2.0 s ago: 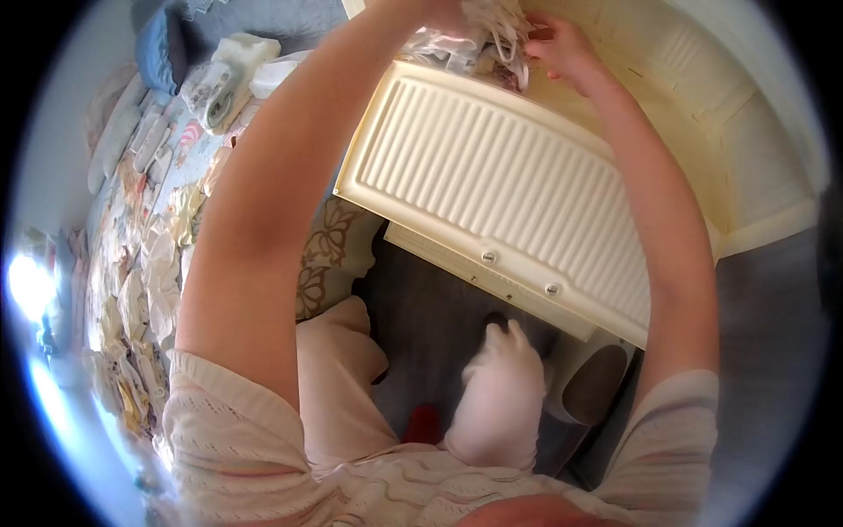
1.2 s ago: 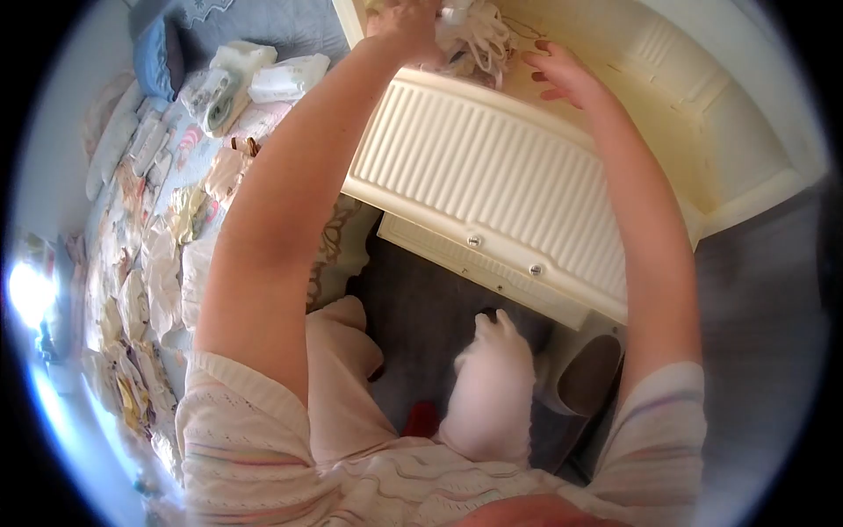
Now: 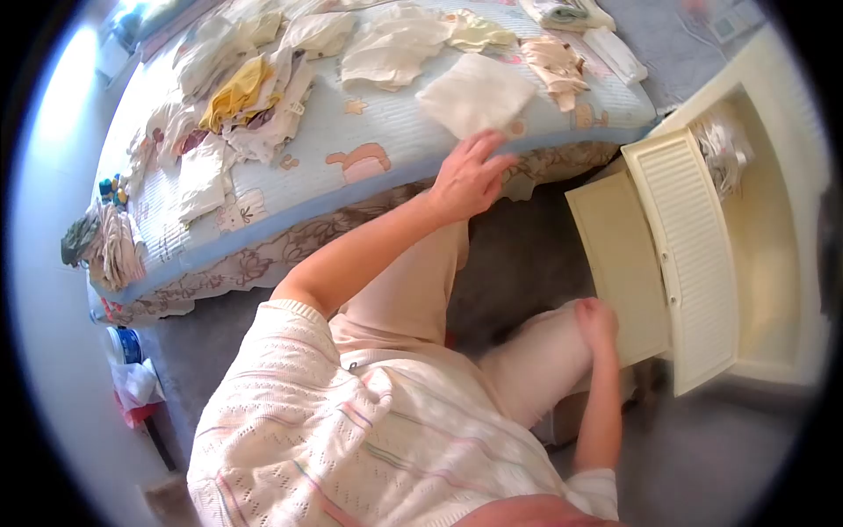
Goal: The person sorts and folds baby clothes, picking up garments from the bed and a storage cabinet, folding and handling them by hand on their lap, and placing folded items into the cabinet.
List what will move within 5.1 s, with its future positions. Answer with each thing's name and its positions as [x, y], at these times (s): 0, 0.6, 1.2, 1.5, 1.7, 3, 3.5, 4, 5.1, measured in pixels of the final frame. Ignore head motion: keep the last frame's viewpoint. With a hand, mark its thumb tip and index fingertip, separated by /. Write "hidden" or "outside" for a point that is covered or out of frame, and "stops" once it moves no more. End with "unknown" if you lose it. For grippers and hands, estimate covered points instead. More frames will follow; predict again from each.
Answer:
loose cream baby garment: [393, 49] [393, 49] [351, 28] [371, 42] [357, 54] stops
pale yellow flower-print garment: [479, 32] [479, 32] [479, 32] [479, 32] [479, 32] [512, 143] [543, 298] [543, 317] [508, 307]
left hand: [499, 182]/[513, 159] [462, 80]/[459, 49] [325, 10]/[325, 12] [357, 35]/[370, 23] [422, 45]/[446, 32] [494, 96]/[521, 108] [525, 259]/[545, 268] [520, 299]/[539, 289] [504, 276]/[529, 286]
right hand: [579, 304]/[583, 305] [577, 291]/[579, 294] [581, 288]/[581, 290] [579, 287]/[580, 289] [584, 289]/[584, 292] [575, 230]/[547, 226] [561, 299]/[555, 282] [589, 312]/[583, 298] [554, 305]/[579, 273]

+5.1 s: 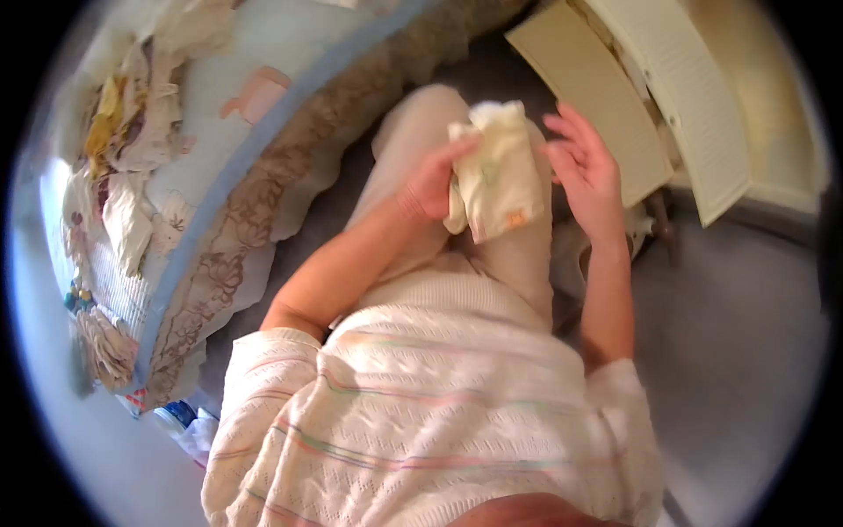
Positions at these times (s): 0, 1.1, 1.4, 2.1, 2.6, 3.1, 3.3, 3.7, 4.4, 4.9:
pale yellow flower-print garment: [495, 171] [231, 58] [239, 49] [230, 56] [223, 61] stops
off-white garment with pink print: hidden outside outside [489, 22] [411, 61] outside stops
left hand: [475, 136]/[510, 138] [211, 55]/[224, 46] [205, 57]/[200, 51] [390, 49]/[447, 48] [382, 63]/[401, 38] outside unknown
right hand: [551, 151]/[565, 105] outside outside outside [473, 85]/[466, 70] [519, 125]/[516, 114] [516, 124]/[513, 114] [516, 131]/[514, 120] [520, 140]/[521, 136] [528, 134]/[525, 123]

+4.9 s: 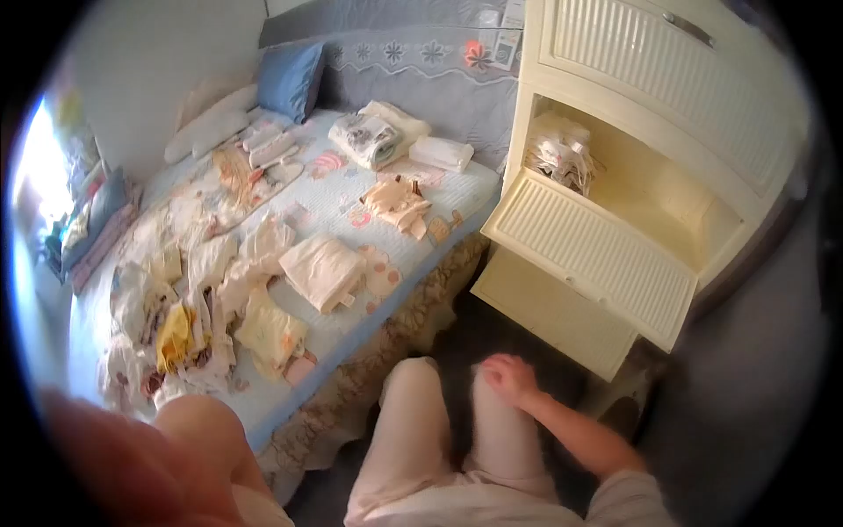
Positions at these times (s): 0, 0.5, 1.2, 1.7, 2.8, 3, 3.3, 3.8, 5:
green cartoon-print garment: hidden hidden [161, 436] [155, 418] [319, 415] [334, 407] [322, 403] [319, 398] [402, 361]
folded white baby garment: [180, 413] [180, 413] [180, 413] [185, 408] [360, 410] [382, 398] [398, 375] [395, 353] [437, 395]
left hand: [255, 472]/[231, 483] [265, 383]/[257, 366] [217, 410]/[215, 403] [155, 413]/[143, 419] [332, 418]/[329, 404] [338, 410]/[337, 396] [318, 415]/[319, 393] [320, 412]/[317, 387] [417, 382]/[421, 368]
right hand: [490, 372]/[487, 364] [484, 367]/[481, 361] [446, 373]/[449, 367] [453, 368]/[456, 366] [321, 424]/[323, 391] [354, 404]/[350, 385] [384, 365]/[374, 357] [377, 345]/[371, 331] [446, 387]/[437, 375]

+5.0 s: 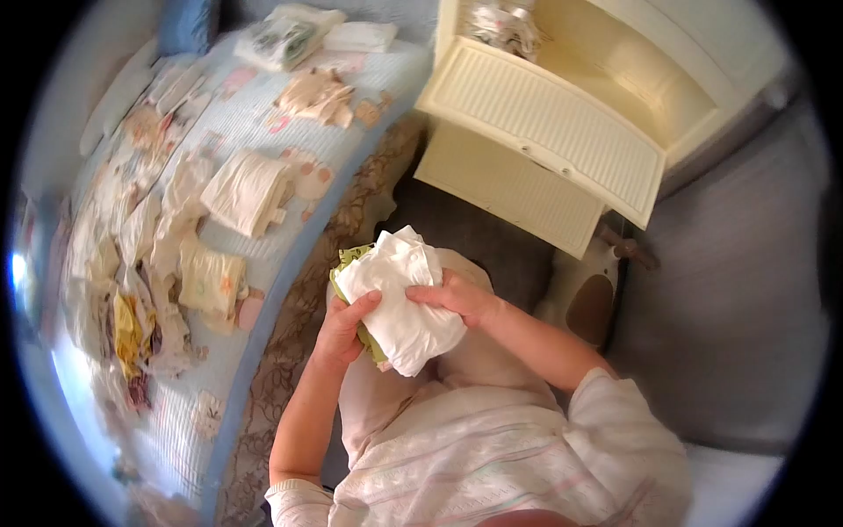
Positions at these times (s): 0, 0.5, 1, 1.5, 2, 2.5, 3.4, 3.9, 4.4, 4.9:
green cartoon-print garment: [353, 270] [530, 175] [626, 93] [602, 94] [605, 87] [604, 89] [604, 87] [640, 126] stops
folded white baby garment: [402, 299] [571, 154] [646, 83] [624, 97] [618, 87] [626, 95] [621, 90] [633, 98] stops
left hand: [375, 292]/[377, 273] [474, 212]/[483, 204] [493, 214]/[495, 211] stops
right hand: [409, 290]/[396, 278] [590, 145]/[579, 134] [649, 84]/[649, 81] [641, 106]/[646, 99] [627, 105]/[619, 83] [656, 122]/[653, 114] [636, 113]/[632, 98] [632, 104]/[637, 103] [613, 105]/[621, 91] [615, 100]/[625, 90]

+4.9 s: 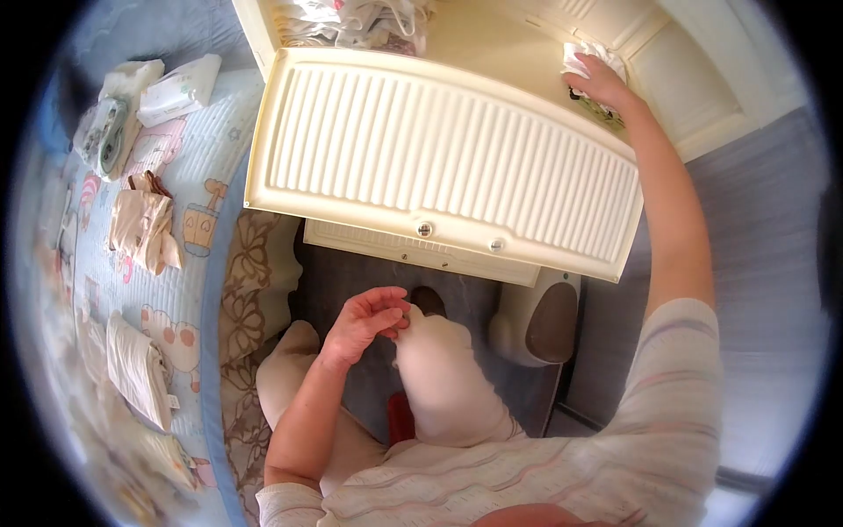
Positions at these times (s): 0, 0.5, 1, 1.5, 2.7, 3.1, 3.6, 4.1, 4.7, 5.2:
green cartoon-print garment: [601, 109] [577, 92] hidden hidden hidden hidden hidden hidden hidden hidden
folded white baby garment: [594, 66] [596, 67] [593, 116] stops
right hand: [565, 76]/[578, 55] [590, 100]/[590, 89] [399, 389]/[394, 376] [366, 376]/[364, 363] [335, 368]/[337, 354] [331, 358]/[337, 340] [328, 345]/[334, 327] [322, 347]/[328, 326] [308, 357]/[309, 335] [318, 352]/[320, 331]

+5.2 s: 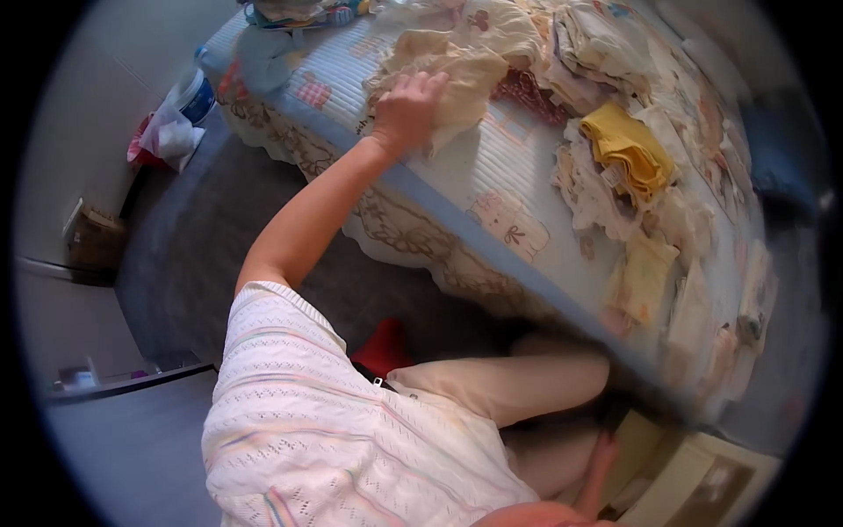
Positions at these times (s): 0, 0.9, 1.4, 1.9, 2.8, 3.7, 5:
beige textured baby garment: [441, 82] [389, 40] [577, 394] [572, 414] [575, 420] [555, 402] [560, 427]
small white garment with tag: [372, 71] [436, 85] [436, 85] [436, 85] [436, 85] [447, 86] [618, 381]
left hand: [430, 109]/[441, 72] outside [531, 458]/[558, 450] [576, 374]/[577, 355] [520, 271]/[531, 264] [443, 102]/[437, 70] [598, 411]/[626, 361]
right hand: [604, 432]/[607, 431] [616, 423]/[619, 415] [592, 428]/[587, 411] [573, 455]/[580, 431] [580, 440]/[591, 425] [539, 402]/[552, 386] [627, 397]/[618, 376]

